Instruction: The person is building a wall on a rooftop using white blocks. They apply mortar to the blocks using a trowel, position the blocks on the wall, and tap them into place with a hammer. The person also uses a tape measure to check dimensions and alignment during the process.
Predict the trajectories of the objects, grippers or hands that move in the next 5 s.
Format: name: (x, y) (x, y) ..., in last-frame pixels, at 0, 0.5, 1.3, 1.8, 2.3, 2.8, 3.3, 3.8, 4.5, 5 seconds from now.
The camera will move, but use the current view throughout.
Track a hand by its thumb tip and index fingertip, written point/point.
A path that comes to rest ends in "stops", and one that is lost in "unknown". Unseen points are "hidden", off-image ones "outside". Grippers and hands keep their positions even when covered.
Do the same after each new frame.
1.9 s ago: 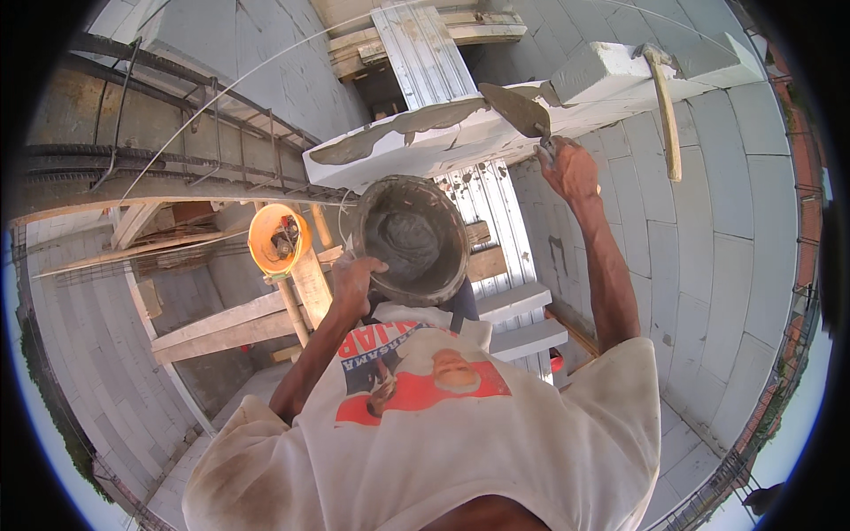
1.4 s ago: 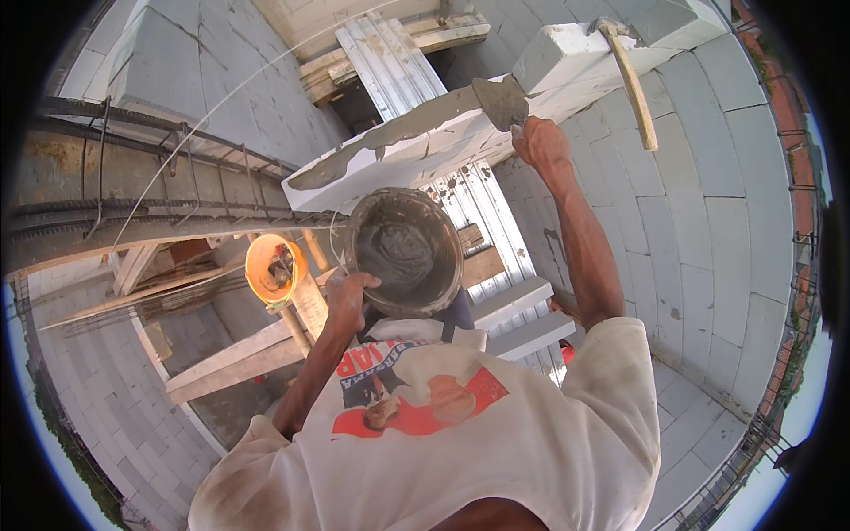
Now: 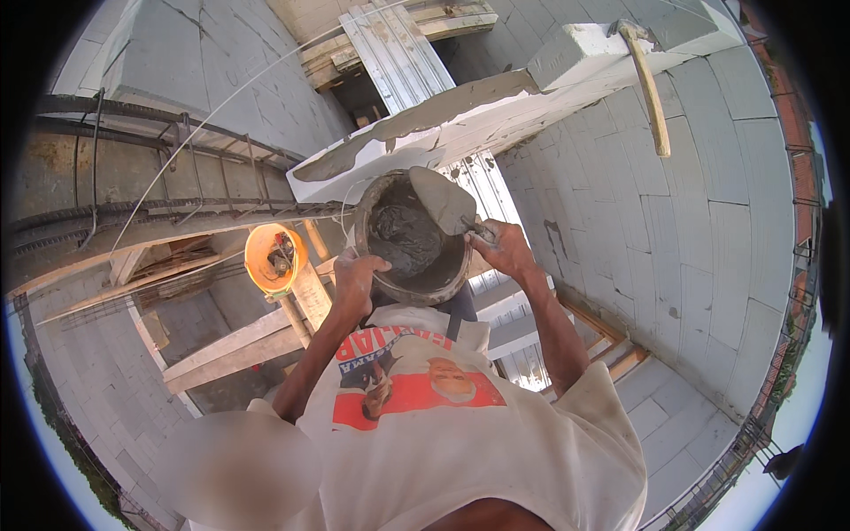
dark mortar bucket: (412, 238) (416, 239) (416, 252) (408, 257) (409, 254) (402, 258) (408, 261) (438, 245) (486, 188) (475, 190)
wooden-handled trowel: (456, 212) (550, 111) (586, 88) (464, 244) (442, 252) (550, 121) (603, 100) (454, 272) (492, 205) (473, 208)
white building block: (507, 305) (507, 305) (507, 305) (507, 305) (507, 305) (507, 305) (507, 305) (507, 305) (507, 305) (524, 282)
left hand: (384, 263)/(379, 248) (385, 276)/(380, 256) (386, 277)/(383, 264) (380, 276)/(378, 259) (379, 273)/(379, 255) (371, 280)/(368, 263) (379, 281)/(377, 268) (410, 257)/(405, 249) (463, 191)/(462, 187) (410, 225)/(403, 222)
right hand: (468, 240)/(478, 228) (554, 121)/(553, 129) (602, 93)/(597, 113) (477, 261)/(492, 254) (453, 277)/(465, 264) (555, 130)/(559, 143) (614, 110)/(606, 122) (465, 281)/(469, 276) (483, 278)/(499, 281) (488, 302)/(505, 320)

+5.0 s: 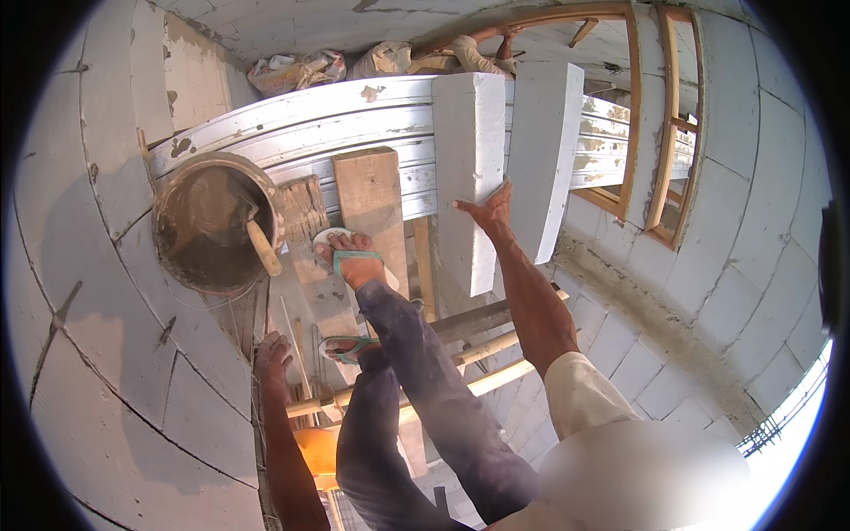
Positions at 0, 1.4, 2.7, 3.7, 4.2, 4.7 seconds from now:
left hand: (282, 341)/(279, 335) outside unknown
right hand: (458, 202)/(503, 180) outside unknown

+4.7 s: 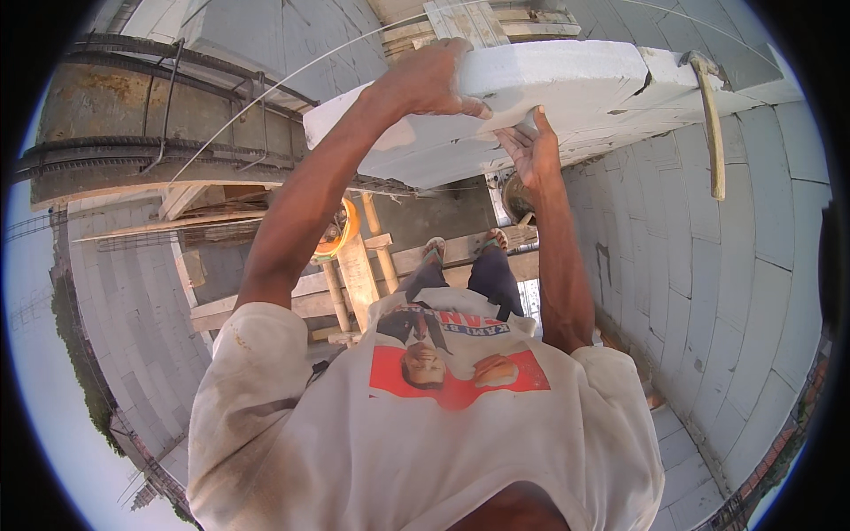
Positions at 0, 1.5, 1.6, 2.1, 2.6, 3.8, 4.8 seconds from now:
white building block: (551, 90) (530, 88) (534, 88) (533, 89) (526, 92) (489, 93) (489, 93)
wooden-handled claw hammer: (709, 117) (706, 100) (706, 100) (690, 110) (647, 85) (398, 88) (378, 112)
left hand: (473, 114)/(463, 54) (437, 123)/(430, 60) (439, 122)/(433, 60) (433, 124)/(423, 62) (435, 115)/(427, 58) (375, 186)/(357, 167) (360, 165)/(362, 172)
right hand: (541, 107)/(518, 126) (686, 127)/(712, 118) (695, 131)/(721, 121) (686, 121)/(691, 108) (642, 109)/(652, 80) (446, 121)/(448, 72) (441, 153)/(426, 111)

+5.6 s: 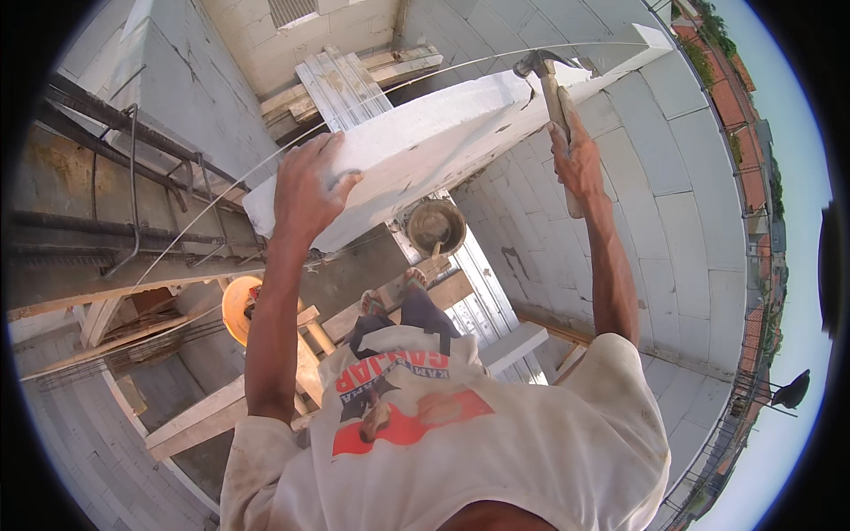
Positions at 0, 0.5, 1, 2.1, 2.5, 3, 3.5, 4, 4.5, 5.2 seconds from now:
white building block: (428, 142) (425, 143) (425, 142) (423, 141) (426, 141) (425, 140) (421, 136) (423, 136) (452, 127) (439, 131)
wooden-handled claw hammer: (556, 113) (551, 116) (530, 140) (458, 182) (470, 182) (536, 124) (468, 122) (451, 137) (491, 292) (509, 344)
left hand: (351, 174)/(339, 133) (351, 177)/(336, 134) (347, 175)/(337, 133) (346, 177)/(335, 136) (345, 176)/(335, 136) (355, 176)/(339, 135) (360, 176)/(338, 137) (350, 181)/(334, 139) (428, 160)/(434, 118) (517, 112)/(499, 68)
right hand: (549, 129)/(558, 96) (545, 132)/(558, 100) (532, 143)/(549, 127) (465, 171)/(463, 174) (475, 171)/(473, 174) (532, 146)/(552, 113) (477, 165)/(469, 117) (472, 182)/(469, 132) (480, 304)/(480, 308) (495, 354)/(495, 360)

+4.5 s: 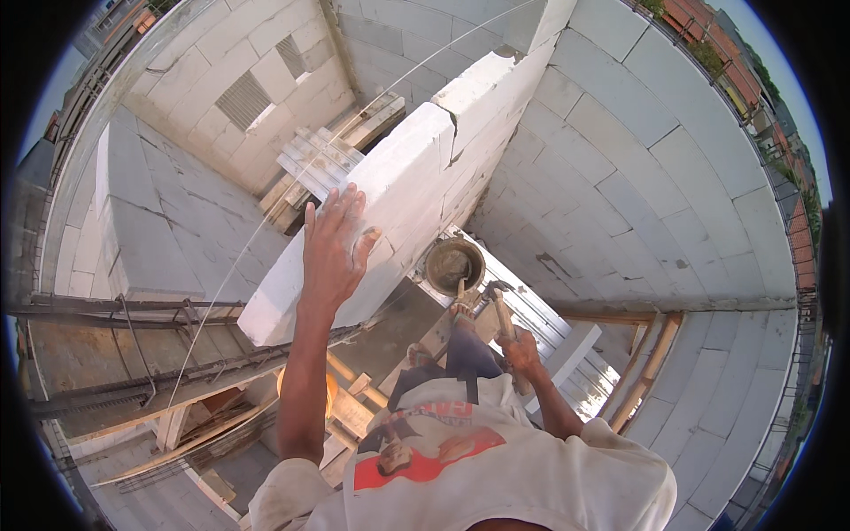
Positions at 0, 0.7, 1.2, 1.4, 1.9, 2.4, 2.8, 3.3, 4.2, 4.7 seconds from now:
white building block: (396, 186) (379, 194) stops
wooden-handled claw hammer: (505, 323) (551, 361) (528, 344) (511, 331) (493, 323) (489, 319) hidden hidden hidden hidden
left hand: (373, 234)/(360, 195) (449, 142)/(418, 105) (450, 349)/(438, 322) (438, 406)/(419, 382) (429, 395)/(408, 380) (438, 388)/(421, 373) (438, 388)/(434, 374) (424, 397)/(423, 400) (442, 395)/(437, 407) (438, 392)/(433, 404)
right hand: (498, 338)/(500, 340) (541, 373)/(544, 379) (519, 360)/(520, 365) (504, 347)/(507, 347) (482, 349)/(496, 342) (474, 363)/(481, 362) (498, 332)/(492, 325) (497, 321)/(483, 314) (320, 407)/(315, 403) (307, 395)/(311, 394)

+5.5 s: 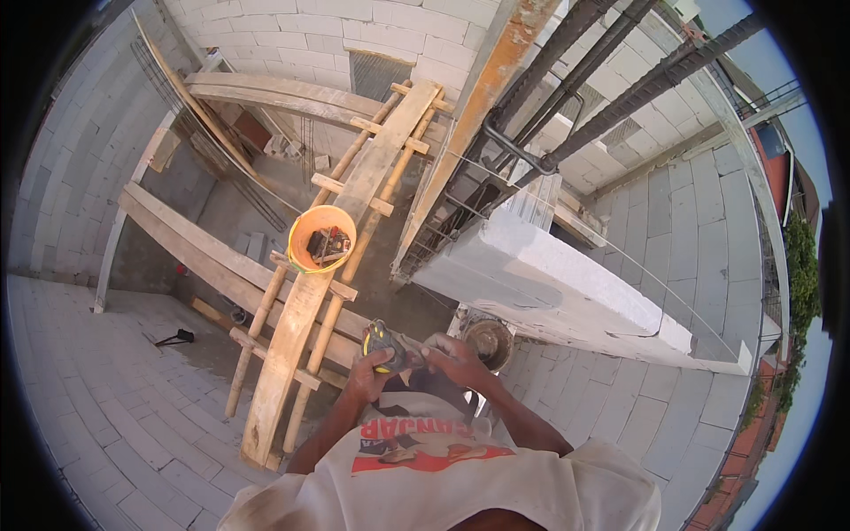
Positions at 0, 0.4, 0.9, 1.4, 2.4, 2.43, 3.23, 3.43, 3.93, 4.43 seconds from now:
yellow and black tape measure: (384, 348) (431, 339) (445, 353) (338, 308) (376, 239) (374, 239) (423, 219) stops
left hand: (386, 353)/(393, 335) (441, 360)/(430, 337) (453, 370)/(459, 348) (347, 323)/(371, 308) (406, 270)/(433, 240) (405, 269)/(433, 240) (429, 259)/(452, 229) stops
right hand: (424, 354)/(422, 355) (471, 341)/(453, 342) (461, 359)/(459, 362) (659, 384)/(657, 382) (635, 318)/(624, 322) (634, 317)/(623, 321) (640, 317)/(633, 321) stops

